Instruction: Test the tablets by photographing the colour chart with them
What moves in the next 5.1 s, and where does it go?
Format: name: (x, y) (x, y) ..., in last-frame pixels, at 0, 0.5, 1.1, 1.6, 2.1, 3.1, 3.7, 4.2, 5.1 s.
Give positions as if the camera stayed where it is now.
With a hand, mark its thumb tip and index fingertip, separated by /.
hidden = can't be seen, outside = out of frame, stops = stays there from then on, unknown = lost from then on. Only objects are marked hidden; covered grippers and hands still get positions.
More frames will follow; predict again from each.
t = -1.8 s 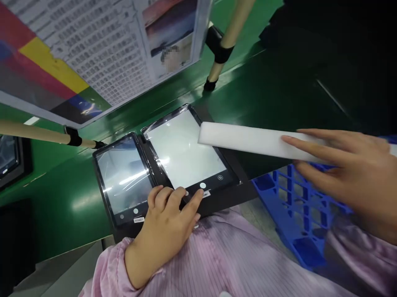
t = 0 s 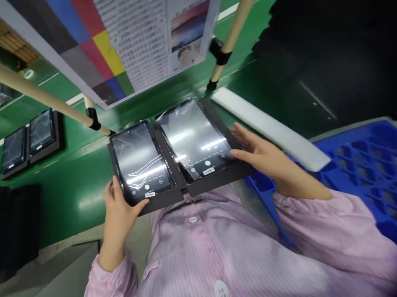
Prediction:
black tablet with protective film: (140, 163) (138, 165) (133, 168) (140, 131) (146, 123) (154, 166) (144, 170) stops
black tablet with protective film: (194, 139) (194, 139) (194, 139) (194, 139) (194, 139) (194, 139) (194, 139) (225, 135) (154, 117)
left hand: (146, 196)/(115, 174) (103, 186)/(114, 182) (107, 208)/(104, 184) (139, 200)/(98, 168) (168, 179)/(96, 175) (119, 197)/(114, 175) (145, 179)/(134, 161) (204, 170)/(181, 141) (175, 176)/(100, 174)
right hand: (228, 148)/(232, 123) (229, 140)/(242, 114) (172, 169)/(161, 143) (205, 135)/(181, 130) (202, 131)/(183, 132) (202, 161)/(187, 72) (226, 120)/(221, 110) unknown

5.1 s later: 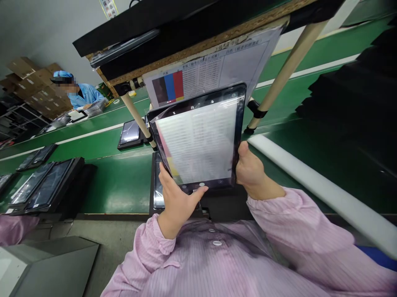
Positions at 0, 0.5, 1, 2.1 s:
black tablet with protective film: (200, 140) (199, 149) (222, 166) (235, 173)
left hand: (204, 184)/(159, 162) (167, 176)/(159, 160) (187, 172)/(178, 160) (175, 182)/(176, 175)
right hand: (242, 140)/(216, 147) (245, 146)/(215, 135) (261, 143)/(255, 114) (269, 176)/(256, 176)

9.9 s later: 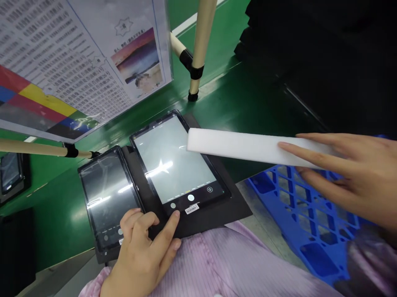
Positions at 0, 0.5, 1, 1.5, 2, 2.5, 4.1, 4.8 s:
white foam strip: (279, 151) (258, 151) (238, 150) (256, 169) stops
black tablet with protective film: (110, 200) (110, 200) (110, 200) (112, 196) (105, 208) (71, 194) (106, 224) (115, 204)
left hand: (168, 230)/(176, 215) (133, 249)/(139, 231) (129, 242)/(128, 226) (97, 238)/(81, 213) (64, 255)/(76, 222) (97, 278)/(25, 245) (58, 274)/(58, 240) (176, 226)/(158, 190)

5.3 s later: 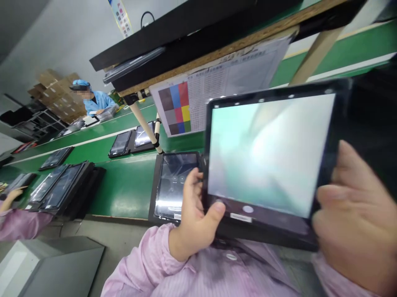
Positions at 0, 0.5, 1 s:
black tablet with protective film: (270, 157) (191, 158) (198, 161)
left hand: (222, 206)/(195, 170) (199, 205)/(154, 177) (203, 201)/(157, 176)
right hand: (317, 182)/(339, 144) (243, 168)/(226, 146) (250, 164)/(219, 162)

